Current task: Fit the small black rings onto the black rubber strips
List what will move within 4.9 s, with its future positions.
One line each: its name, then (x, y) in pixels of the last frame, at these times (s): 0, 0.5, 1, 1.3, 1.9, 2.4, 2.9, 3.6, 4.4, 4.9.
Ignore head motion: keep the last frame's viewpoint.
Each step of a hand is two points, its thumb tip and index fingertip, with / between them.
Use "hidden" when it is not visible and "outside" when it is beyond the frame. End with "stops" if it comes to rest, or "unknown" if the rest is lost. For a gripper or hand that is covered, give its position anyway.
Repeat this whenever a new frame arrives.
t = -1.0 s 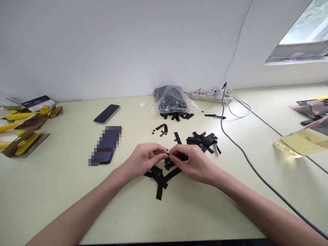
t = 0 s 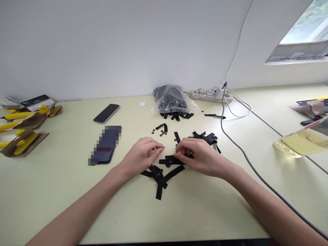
black rubber strip: (171, 161) (180, 150) (188, 150) (182, 157) (172, 154) (171, 151) (172, 148) (170, 153) (170, 149) (168, 149)
left hand: (162, 149)/(165, 150) (163, 153)/(167, 146) (168, 162)/(169, 160) (168, 162)/(168, 160) (166, 156)/(168, 150) (165, 153)/(167, 154) (163, 152)/(164, 153) (169, 151)/(171, 152) (169, 151)/(171, 149) (167, 150)/(168, 149)
right hand: (177, 154)/(180, 157) (181, 151)/(182, 154) (185, 150)/(181, 151) (179, 157)/(179, 162) (176, 152)/(176, 157) (174, 152)/(171, 154) (177, 148)/(175, 151) (171, 153)/(172, 155) (170, 151)/(170, 155) (170, 151)/(168, 154)

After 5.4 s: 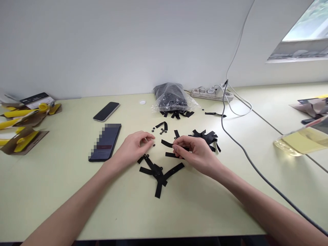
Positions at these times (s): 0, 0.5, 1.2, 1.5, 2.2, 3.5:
black rubber strip: (172, 146) (173, 145) (172, 147) (171, 147) (172, 145) (168, 152)
left hand: (154, 141)/(155, 140) (162, 148)/(162, 151) (155, 137)/(154, 127) (157, 140)/(162, 132) (158, 148)/(159, 152) (166, 150)/(169, 151)
right hand: (174, 147)/(174, 151) (174, 146)/(173, 151) (173, 147)/(173, 151) (172, 147)/(172, 152) (173, 146)/(173, 149) (170, 151)/(169, 156)

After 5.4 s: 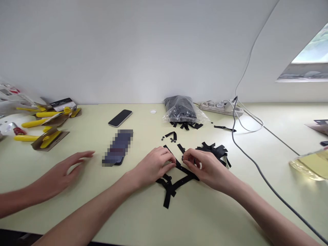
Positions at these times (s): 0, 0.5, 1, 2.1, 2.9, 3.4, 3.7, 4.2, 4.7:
black rubber strip: (180, 168) (180, 168) (180, 168) (178, 160) (178, 161) (182, 158) stops
left hand: (175, 164)/(175, 166) (171, 159)/(171, 161) (170, 159)/(173, 160) (172, 151)/(174, 153) (174, 158)/(178, 156) (175, 155)/(176, 150) (174, 155)/(177, 150) (178, 164)/(181, 153) (174, 153)/(176, 147)
right hand: (186, 160)/(188, 166) (188, 161)/(189, 166) (188, 161)/(189, 168) (184, 163)/(183, 163) (181, 164)/(182, 166) (185, 156)/(179, 161) (182, 157)/(181, 160) stops

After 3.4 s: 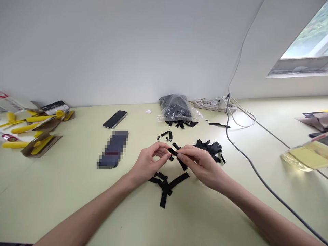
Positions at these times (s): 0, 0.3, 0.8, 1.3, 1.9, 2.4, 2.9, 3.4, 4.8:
black rubber strip: (177, 156) (177, 159) (177, 160) (177, 158) (182, 151) (181, 152) (179, 155) (178, 164) (174, 162)
left hand: (170, 154)/(171, 150) (169, 155)/(172, 150) (173, 163)/(176, 152) (169, 153)/(171, 146) (174, 169)/(184, 160) (171, 164)/(173, 165) (172, 166)/(174, 167) (174, 159)/(176, 154) (173, 158)/(175, 146)
right hand: (180, 155)/(175, 160) (177, 156)/(176, 159) (175, 157)/(176, 161) (178, 156)/(178, 160) (183, 150)/(183, 155) (183, 153)/(184, 158) (181, 154)/(180, 159) (176, 158)/(174, 162) (174, 162)/(177, 165)

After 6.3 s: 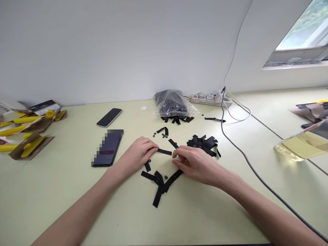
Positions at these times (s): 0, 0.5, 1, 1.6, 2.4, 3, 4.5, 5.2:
black rubber strip: (162, 151) (166, 157) (196, 140) hidden hidden hidden hidden hidden
black rubber strip: (159, 179) (159, 179) (160, 180) (169, 166) (172, 143) (168, 145) (176, 148) (173, 155)
small black ring: (166, 177) (166, 177) (166, 177) (166, 177) (166, 177) (166, 177) (165, 173) (166, 156)
left hand: (157, 148)/(160, 150) (164, 153)/(166, 156) (159, 173)/(163, 173) (163, 158)/(164, 161) (170, 166)/(169, 164) (164, 149)/(164, 154) (168, 175)/(170, 176) (171, 152)/(172, 157)
right hand: (176, 160)/(177, 162) (171, 160)/(169, 151) (195, 140)/(208, 147) (164, 171)/(173, 163) (177, 152)/(166, 145) (175, 152)/(166, 140) (178, 147)/(178, 150) (171, 155)/(173, 158)

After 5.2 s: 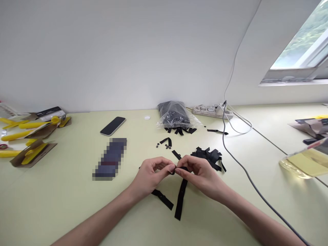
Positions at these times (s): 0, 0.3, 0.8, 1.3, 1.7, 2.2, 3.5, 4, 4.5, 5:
black rubber strip: (177, 169) (178, 167) (175, 166) (179, 166) (179, 166) (178, 165) (179, 173) (201, 157) hidden hidden
black rubber strip: hidden hidden hidden (150, 176) (150, 176) (160, 179) (162, 179) (162, 179) (162, 179) (173, 171)
left hand: (176, 166)/(176, 170) (174, 170)/(178, 167) (174, 166)/(176, 169) (154, 156)/(155, 155) (156, 172)/(154, 176) (161, 173)/(160, 179) (170, 171)/(170, 175) (154, 153)/(157, 155) (159, 176)/(156, 170) (169, 171)/(173, 171)
right hand: (176, 169)/(178, 172) (176, 165)/(180, 170) (176, 165)/(176, 170) (180, 166)/(180, 172) (180, 166)/(179, 172) (179, 166)/(177, 171) (175, 173)/(174, 179) (198, 156)/(207, 161) (180, 166)/(182, 170) (175, 172)/(174, 174)

